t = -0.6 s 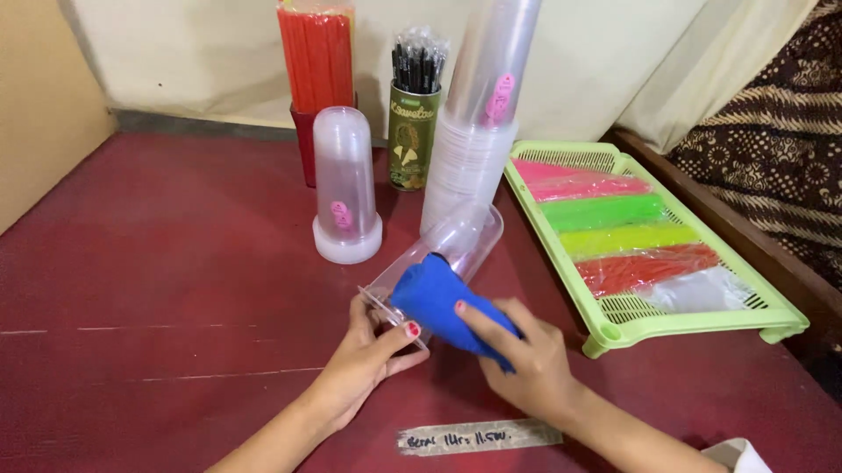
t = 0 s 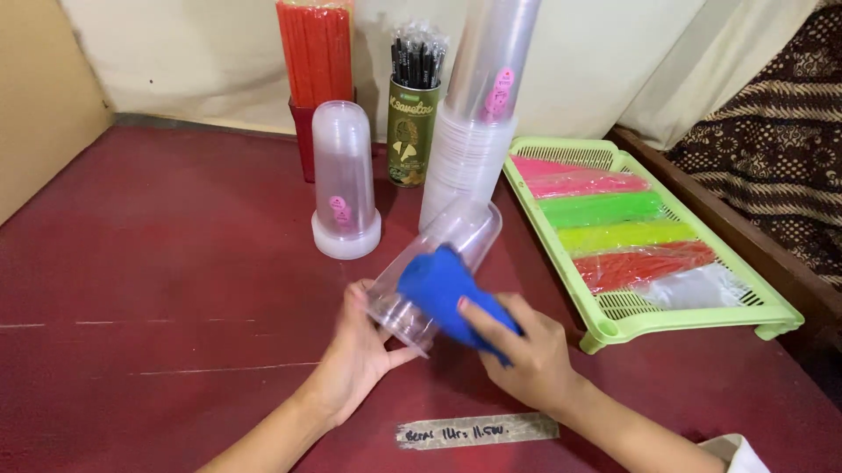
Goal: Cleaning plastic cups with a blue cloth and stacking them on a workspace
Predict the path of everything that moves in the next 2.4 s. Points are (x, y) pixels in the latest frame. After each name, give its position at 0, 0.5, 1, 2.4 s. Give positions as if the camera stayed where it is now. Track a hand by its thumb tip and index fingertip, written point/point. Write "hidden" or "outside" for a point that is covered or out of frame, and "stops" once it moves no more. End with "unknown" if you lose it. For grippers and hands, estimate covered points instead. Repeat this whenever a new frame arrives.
rolled blue cloth: (454, 302) (471, 305) (500, 273) (433, 336)
left hand: (367, 301)/(380, 287) (380, 298)/(407, 288) (406, 316)/(386, 259) (365, 291)/(393, 293)
right hand: (489, 335)/(465, 306) (515, 323)/(488, 307) (526, 316)/(515, 276) (473, 358)/(448, 332)

